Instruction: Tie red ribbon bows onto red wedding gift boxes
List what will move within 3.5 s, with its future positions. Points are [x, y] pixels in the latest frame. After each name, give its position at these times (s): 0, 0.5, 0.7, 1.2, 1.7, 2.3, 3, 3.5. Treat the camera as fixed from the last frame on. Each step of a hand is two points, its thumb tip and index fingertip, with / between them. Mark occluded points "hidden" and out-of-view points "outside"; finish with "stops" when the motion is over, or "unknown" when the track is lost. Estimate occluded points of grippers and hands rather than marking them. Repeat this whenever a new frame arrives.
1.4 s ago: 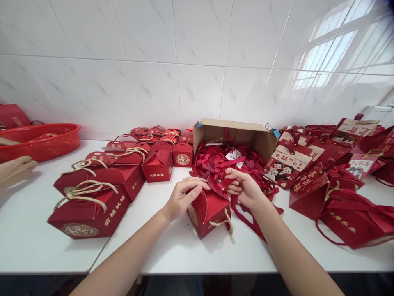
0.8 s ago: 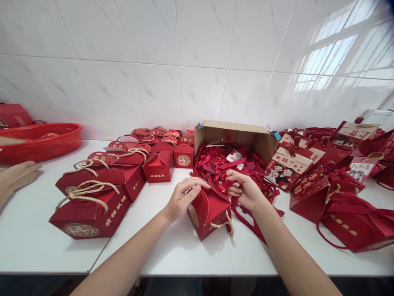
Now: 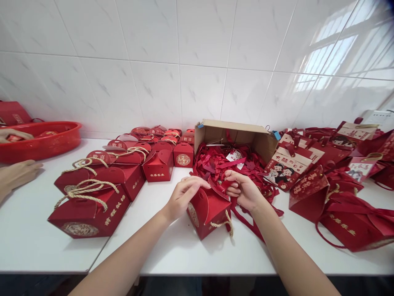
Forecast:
red gift box with gold rope handle: [208, 211] [207, 212] [207, 212] [205, 213] [205, 216] [209, 219] [211, 231] [211, 231]
red satin ribbon: [235, 203] [234, 203] [235, 202] [215, 189] [217, 191] [212, 172] [240, 161] [195, 200]
left hand: [200, 183]/[211, 190] [199, 180]/[211, 192] [201, 180]/[205, 193] [203, 180]/[207, 192] [207, 188]/[211, 194] [192, 162]/[193, 165] [208, 199]/[197, 201] [186, 210]/[180, 203]
right hand: [227, 180]/[229, 176] [226, 179]/[228, 177] [223, 178]/[224, 177] [217, 192]/[213, 187] [217, 199]/[211, 188] [232, 190]/[225, 188] [286, 176]/[271, 203] [204, 199]/[206, 213]

